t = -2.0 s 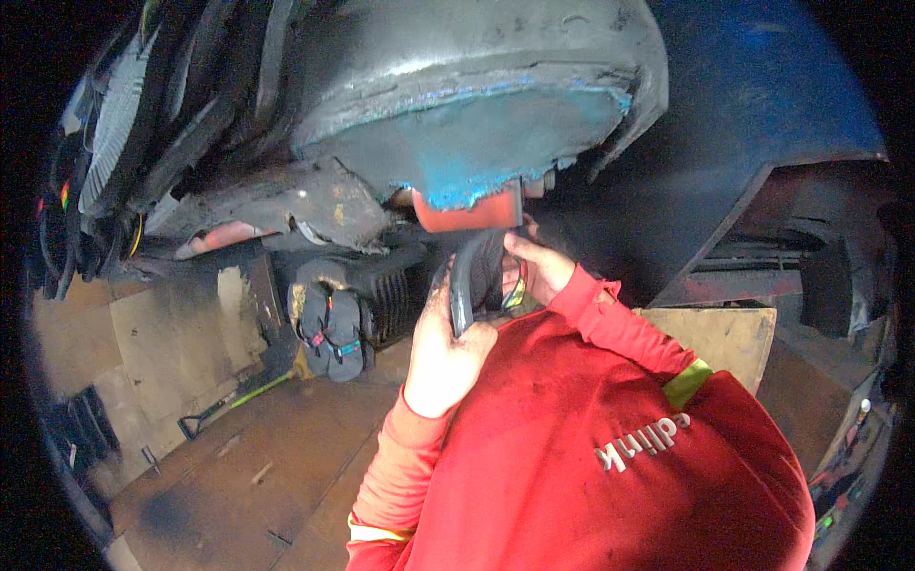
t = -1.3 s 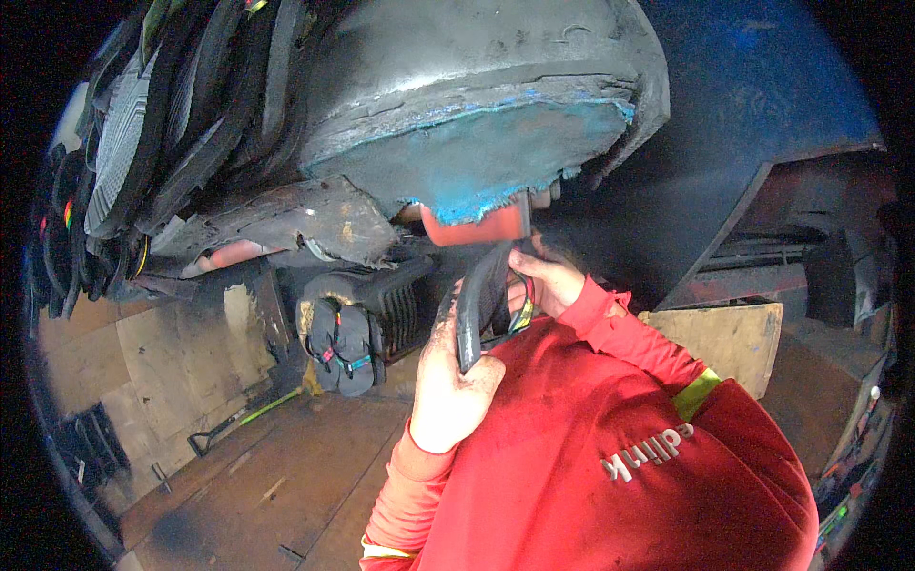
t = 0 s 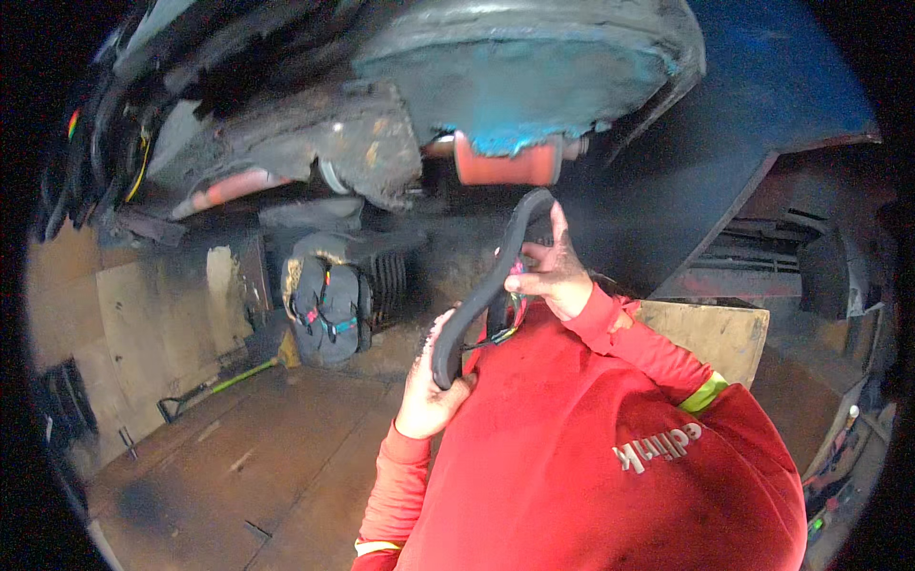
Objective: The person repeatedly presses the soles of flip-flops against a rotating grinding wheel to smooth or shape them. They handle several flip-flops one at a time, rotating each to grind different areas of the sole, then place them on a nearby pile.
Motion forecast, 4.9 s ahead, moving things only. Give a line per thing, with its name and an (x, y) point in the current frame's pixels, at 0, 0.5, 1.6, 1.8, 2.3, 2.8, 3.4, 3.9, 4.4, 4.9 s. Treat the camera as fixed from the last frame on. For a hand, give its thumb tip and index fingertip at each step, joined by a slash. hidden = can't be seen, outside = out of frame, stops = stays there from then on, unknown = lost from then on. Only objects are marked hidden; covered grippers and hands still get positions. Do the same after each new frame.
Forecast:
black flip-flop with red and yellow patterned strap: (493, 285) (495, 288) (505, 281) (502, 283) (519, 276) (506, 269) (527, 235) (503, 263) (530, 256) (526, 228)
left hand: (477, 372)/(459, 304) (488, 369)/(467, 315) (533, 259)/(506, 209) (534, 247)/(516, 210) (540, 222)/(537, 206) (531, 246)/(511, 198) (538, 237)/(531, 199) (518, 223)/(517, 216) (540, 204)/(535, 200) (532, 221)/(516, 212)
right hand: (514, 275)/(539, 200) (512, 282)/(529, 200) (509, 314)/(525, 206) (508, 300)/(508, 198) (529, 255)/(512, 201) (510, 298)/(522, 195) (535, 273)/(527, 195) (510, 283)/(497, 221) (536, 259)/(518, 206) (524, 269)/(526, 218)

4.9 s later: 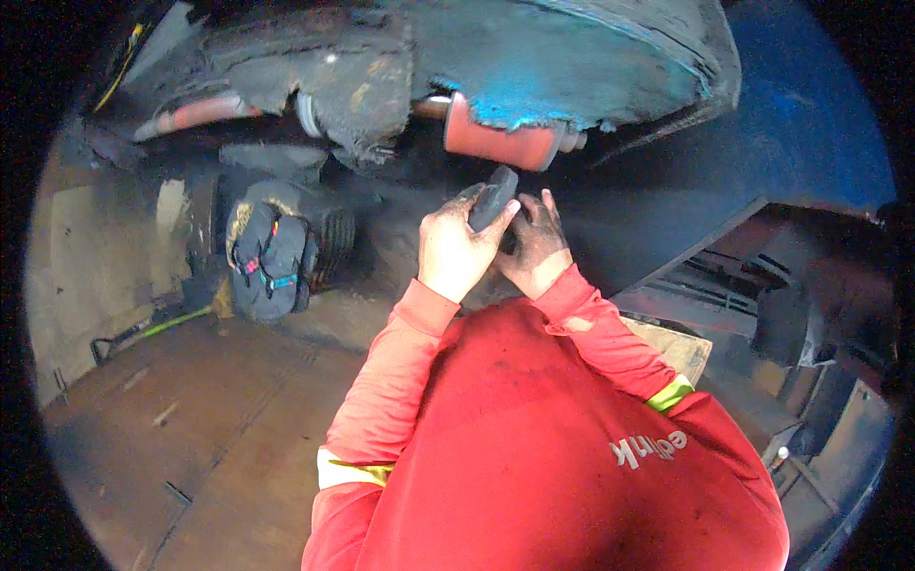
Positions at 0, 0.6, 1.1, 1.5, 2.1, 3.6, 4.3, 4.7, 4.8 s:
black flip-flop with red and yellow patterned strap: (496, 211) (480, 243) (497, 199) (481, 216) (498, 198) (490, 230) (480, 203) (463, 215) (473, 205)
left hand: (506, 206)/(490, 193) (503, 189)/(473, 203) (511, 209)/(492, 188) (504, 197)/(480, 202) (509, 197)/(493, 197) (467, 257)/(451, 230) (485, 205)/(467, 201) (469, 236)/(462, 218) (481, 220)/(472, 213)
right hand: (483, 253)/(497, 202) (474, 259)/(458, 212) (491, 236)/(496, 193) (469, 259)/(475, 225) (485, 249)/(491, 203) (530, 205)/(516, 198) (512, 182)/(484, 189) (503, 190)/(475, 192) (504, 182)/(479, 186)

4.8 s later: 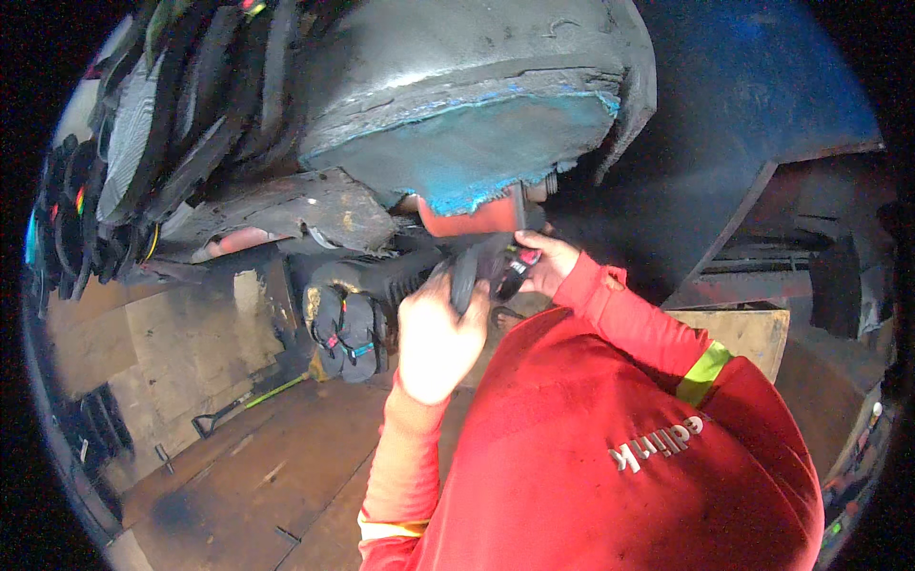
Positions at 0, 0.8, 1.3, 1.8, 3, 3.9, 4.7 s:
black flip-flop with red and yellow patterned strap: (483, 268) (482, 299) (496, 288) (493, 326) (516, 311) (510, 306) (525, 288)
left hand: (478, 292)/(471, 286) (468, 351)/(456, 334) (479, 345)/(473, 319) (494, 404)/(471, 362) (526, 310)/(508, 263) (516, 241)/(497, 254) (520, 239)/(508, 232)
right hand: (513, 232)/(496, 239) (515, 250)/(494, 252) (519, 240)/(507, 227) (504, 292)/(509, 234) (515, 277)/(529, 219) (507, 313)/(500, 258) (522, 300)/(514, 239)

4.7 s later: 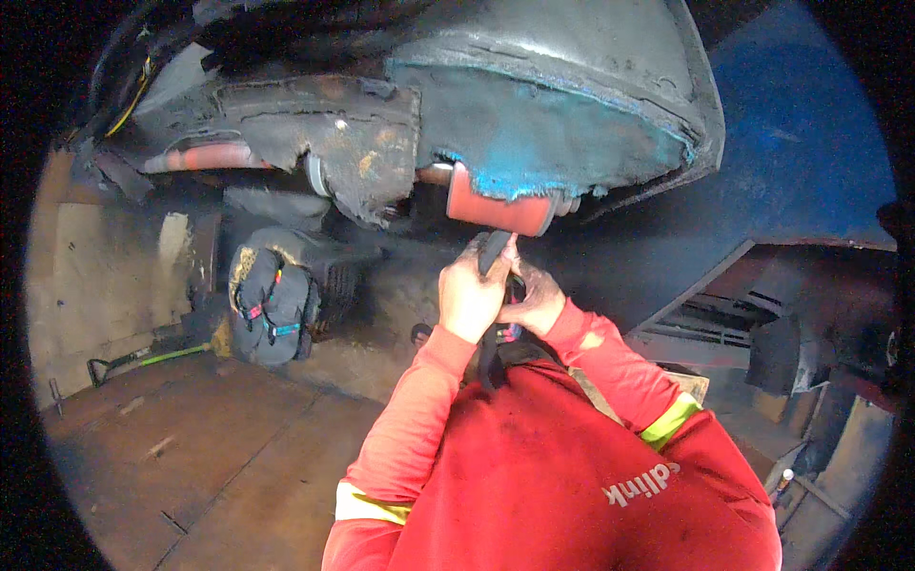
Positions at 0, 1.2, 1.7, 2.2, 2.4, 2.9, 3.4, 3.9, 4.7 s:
black flip-flop with red and yellow patterned strap: (496, 300) (492, 290) (489, 309) (490, 275) (487, 275) (498, 278) (490, 275) (503, 266) (488, 267)
left hand: (511, 249)/(495, 241) (509, 255)/(491, 249) (514, 244)/(481, 251) (503, 268)/(485, 251) (501, 262)/(481, 251) (515, 253)/(489, 251) (503, 259)/(479, 258) (514, 258)/(504, 251) (514, 253)/(488, 251)
right hand: (489, 312)/(493, 250) (487, 322)/(485, 280) (483, 309)/(483, 265) (480, 312)/(477, 263) (468, 323)/(469, 277) (494, 313)/(490, 277) (470, 329)/(472, 289) (503, 305)/(505, 262) (480, 313)/(476, 267)

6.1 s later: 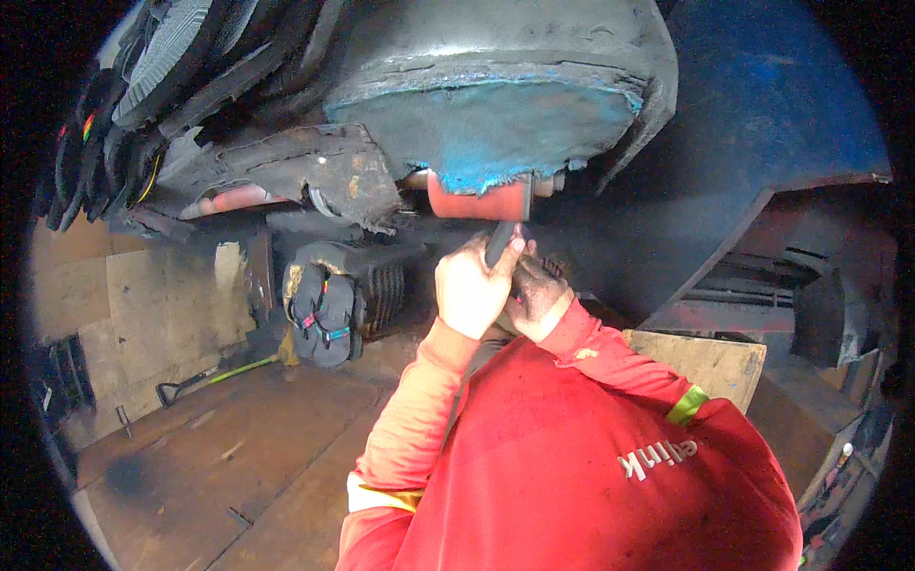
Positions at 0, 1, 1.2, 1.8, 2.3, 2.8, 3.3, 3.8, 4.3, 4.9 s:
black flip-flop with red and yellow patterned strap: (502, 254) (375, 372) (348, 433) (120, 232) outside (101, 84) stops
black flip-flop with teal strap: (335, 321) (335, 321) (335, 321) (335, 321) (335, 321) (335, 321) (363, 304) (494, 289) (515, 243) (511, 241)
left hand: (519, 244)/(502, 246) (322, 384)/(318, 373) (368, 399)/(308, 360) (231, 426)/(245, 407) (285, 421)/(298, 416) (343, 355)/(332, 361) (368, 333)/(369, 330) (473, 276)/(472, 272) (508, 240)/(484, 241) (503, 239)/(484, 250)
right hand: (506, 298)/(493, 252) (441, 418)/(381, 338) (351, 464)/(255, 380) unknown

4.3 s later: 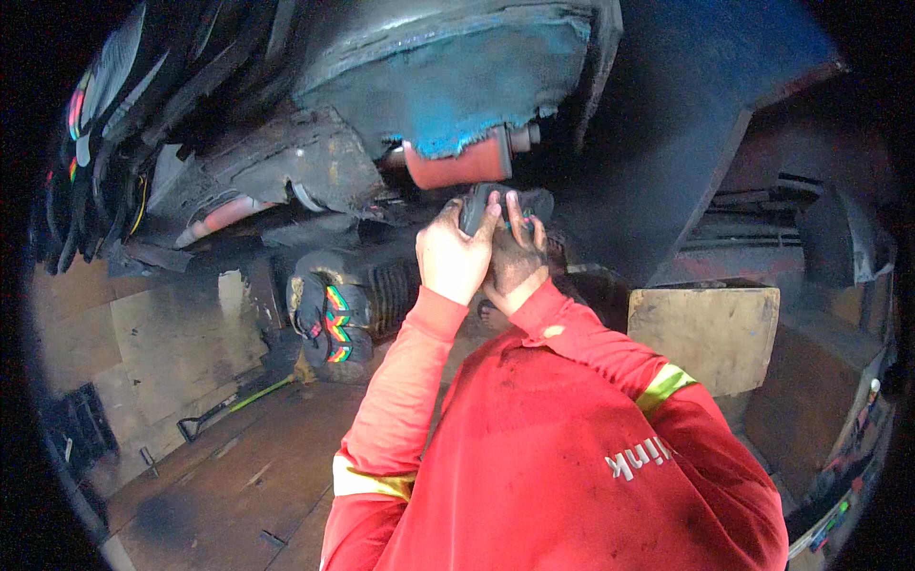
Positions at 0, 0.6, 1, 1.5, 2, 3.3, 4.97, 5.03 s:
black flip-flop with teal strap: (503, 208) (498, 206) (506, 206) (494, 207) (464, 255) (489, 216) (476, 226) (478, 223)
left hand: (495, 205)/(472, 212) (491, 205)/(474, 221) (505, 204)/(482, 221) (490, 221)/(476, 227) (477, 291)/(439, 265) (488, 228)/(468, 222) (504, 272)/(465, 216) (501, 265)/(469, 212)
right hand: (480, 262)/(475, 212) (483, 269)/(476, 217) (487, 272)/(485, 219) (482, 264)/(471, 221) (496, 225)/(481, 207) (512, 204)/(487, 215) (493, 209)/(472, 207) (497, 204)/(478, 205)

